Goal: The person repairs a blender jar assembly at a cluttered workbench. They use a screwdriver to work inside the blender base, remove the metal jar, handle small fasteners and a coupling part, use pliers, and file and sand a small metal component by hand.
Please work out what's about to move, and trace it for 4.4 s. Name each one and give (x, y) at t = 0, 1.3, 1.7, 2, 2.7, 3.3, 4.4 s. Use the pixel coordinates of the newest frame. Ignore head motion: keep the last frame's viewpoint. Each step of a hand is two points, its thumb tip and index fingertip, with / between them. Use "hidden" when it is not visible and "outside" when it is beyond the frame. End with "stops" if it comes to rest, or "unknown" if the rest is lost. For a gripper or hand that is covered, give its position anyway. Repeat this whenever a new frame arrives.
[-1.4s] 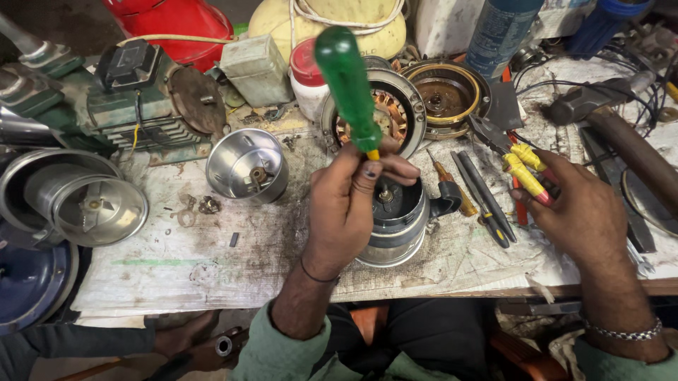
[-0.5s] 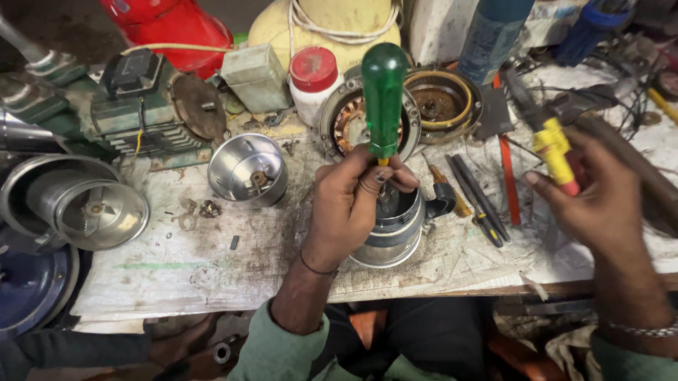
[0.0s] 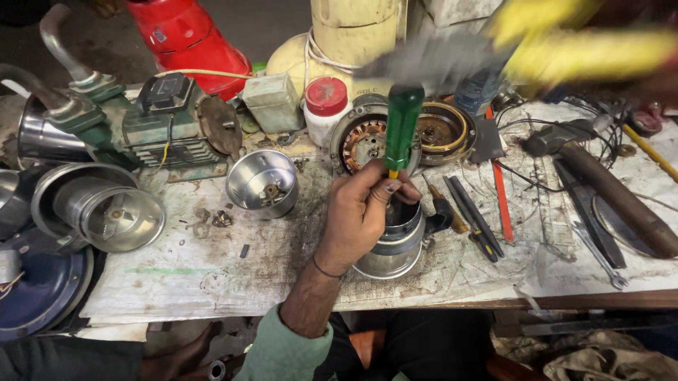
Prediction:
green-handled screwdriver: (397, 150) (381, 155) (297, 153) (283, 149) (303, 186) (311, 202) (311, 202)
yellow and red handled pliers: (509, 53) (658, 44) (530, 189) (541, 186) (539, 191) hidden (539, 178)
dark metal punch rod: (476, 215) (476, 215) (476, 215) (476, 215) (469, 209) (487, 170) (362, 157)
left hand: (395, 177)/(406, 175) (386, 180)/(397, 180) (331, 177)/(344, 164) (306, 181)/(312, 162) (327, 218)/(292, 188) (366, 221)/(368, 188) (366, 157)/(374, 149)
right hand: (517, 108)/(485, 41) (555, 118)/(576, 87) (532, 222)/(558, 161) (530, 221)/(568, 186) (469, 234)/(482, 213) (493, 206)/(479, 185) (548, 211)/(567, 194)

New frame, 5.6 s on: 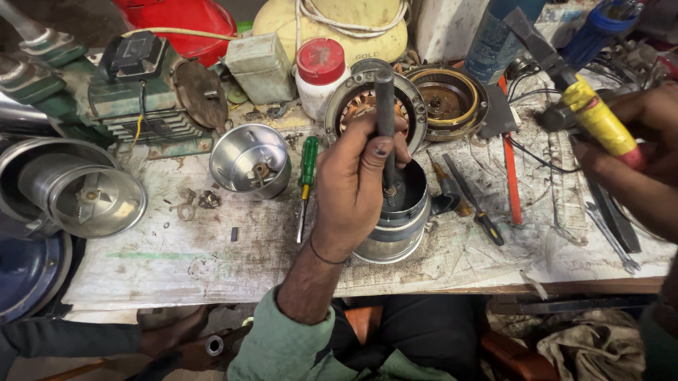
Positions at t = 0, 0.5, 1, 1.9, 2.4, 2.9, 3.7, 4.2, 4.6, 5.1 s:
yellow and red handled pliers: (577, 95) (512, 75) (538, 114) (564, 155) (573, 169) stops
dark metal punch rod: (386, 129) (412, 126) (415, 126) (298, 136) (327, 147) (333, 152) (338, 156) (331, 153) stops
small metal washer: hidden hidden hidden hidden hidden hidden hidden (419, 157) (479, 142) (485, 157)
left hand: (388, 136)/(401, 124) (408, 140)/(411, 120) (410, 148)/(419, 131) (279, 135)/(295, 120) (304, 145)/(319, 129) (313, 153)/(321, 137) (329, 152)/(327, 136) (318, 150)/(313, 139) (302, 144)/(314, 134) (303, 152)/(310, 137)
right hand: (581, 150)/(595, 129) (531, 85)/(516, 33) (525, 82)/(506, 15) (558, 190)/(590, 133) (392, 201)/(399, 169) (424, 182)/(421, 163) (421, 172)/(419, 151) (430, 165)/(426, 146) (497, 148)/(481, 137) (524, 191)/(534, 191)

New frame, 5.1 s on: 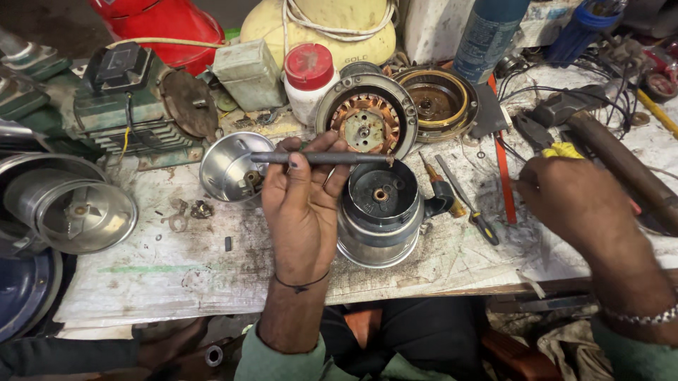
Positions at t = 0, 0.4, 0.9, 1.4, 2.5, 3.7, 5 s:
yellow and red handled pliers: (553, 148) (553, 154) (527, 163) (469, 206) (545, 166) (529, 238) (529, 238)
dark metal punch rod: (321, 158) (320, 161) (322, 160) (345, 170) (268, 193) (311, 181) (315, 170)
left hand: (294, 158)/(300, 142) (296, 162)/(292, 142) (305, 166)/(295, 151) (335, 178)/(322, 172) (284, 187)/(267, 174) (312, 218)/(310, 197) (331, 245)/(328, 190)
right hand: (521, 188)/(531, 187) (568, 189)/(590, 167) (530, 201)/(521, 190) (467, 270)/(459, 237) (546, 209)/(561, 184) (395, 190)/(391, 176) (420, 189)/(408, 177)

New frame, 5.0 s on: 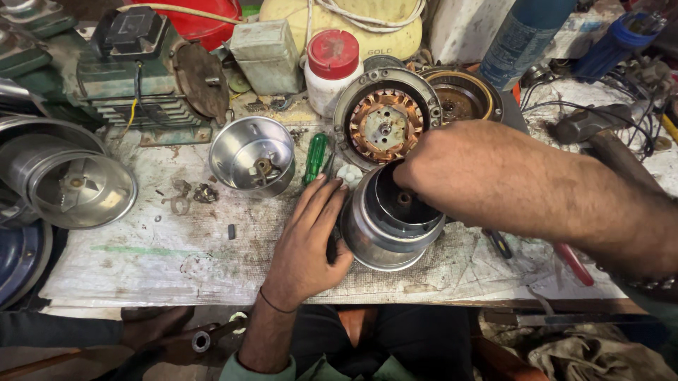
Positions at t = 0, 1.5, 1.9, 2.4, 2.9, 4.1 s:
right hand: (439, 195)/(427, 181) (424, 190)/(423, 176) (429, 196)/(431, 176) (450, 183)/(435, 171) (452, 182)/(440, 169) (502, 175)/(499, 172)

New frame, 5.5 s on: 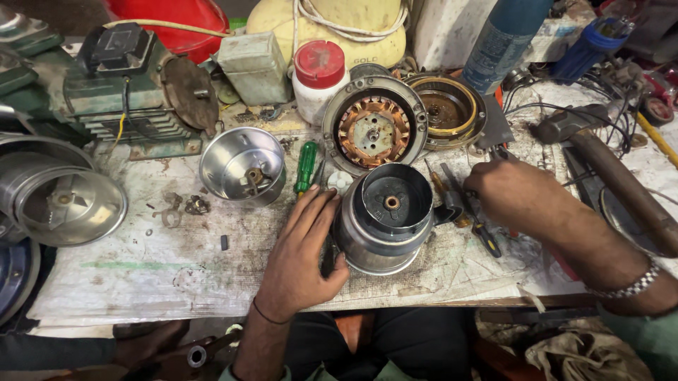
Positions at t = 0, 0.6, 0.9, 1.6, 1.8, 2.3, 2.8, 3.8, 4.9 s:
steel blender jar with black base and handle: (385, 220) (392, 217) (396, 227) (405, 229) (402, 230) (348, 188) (351, 200) (299, 199) (316, 207)
metal blender blade with shaft: hidden hidden hidden hidden hidden hidden hidden (394, 238) (470, 202)
left hand: (341, 255)/(335, 196) (423, 237)/(369, 160) (438, 265)/(393, 187) (449, 284)/(418, 207) (445, 276)/(402, 203) (263, 202)/(301, 166) (265, 200)/(313, 167) (230, 219)/(270, 182) (341, 230)/(287, 159)
right hand: (490, 197)/(473, 188) (454, 227)/(450, 188) (473, 239)/(459, 197) (493, 285)/(431, 234) (524, 258)/(493, 224) (512, 232)/(533, 184) (484, 237)/(500, 226) (411, 240)/(402, 224) (491, 210)/(477, 194)

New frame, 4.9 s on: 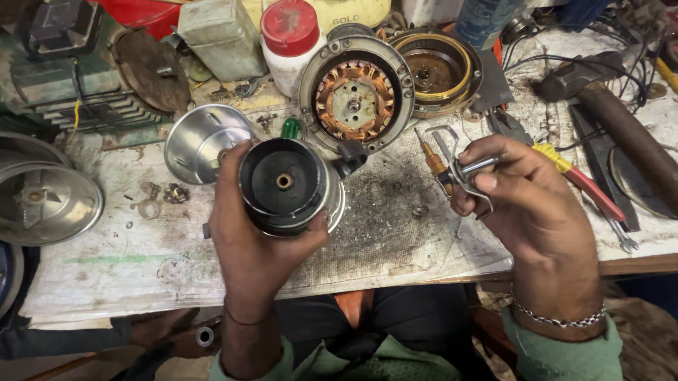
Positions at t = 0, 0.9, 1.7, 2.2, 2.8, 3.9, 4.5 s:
metal blender blade with shaft: (462, 171) (405, 207) (410, 217) (410, 209) (397, 212) (396, 210) (403, 209)
left hand: (322, 210)/(253, 138) (419, 226)/(413, 197) (415, 233)/(403, 198) (410, 229)/(403, 194) (412, 229)/(399, 197) (396, 217)/(399, 190) (412, 224)/(403, 183)
right hand: (484, 178)/(469, 161) (440, 213)/(432, 196) (443, 213)/(433, 196) (436, 205)/(432, 192) (438, 206)/(433, 191) (450, 198)/(448, 186) (431, 220)/(428, 192)

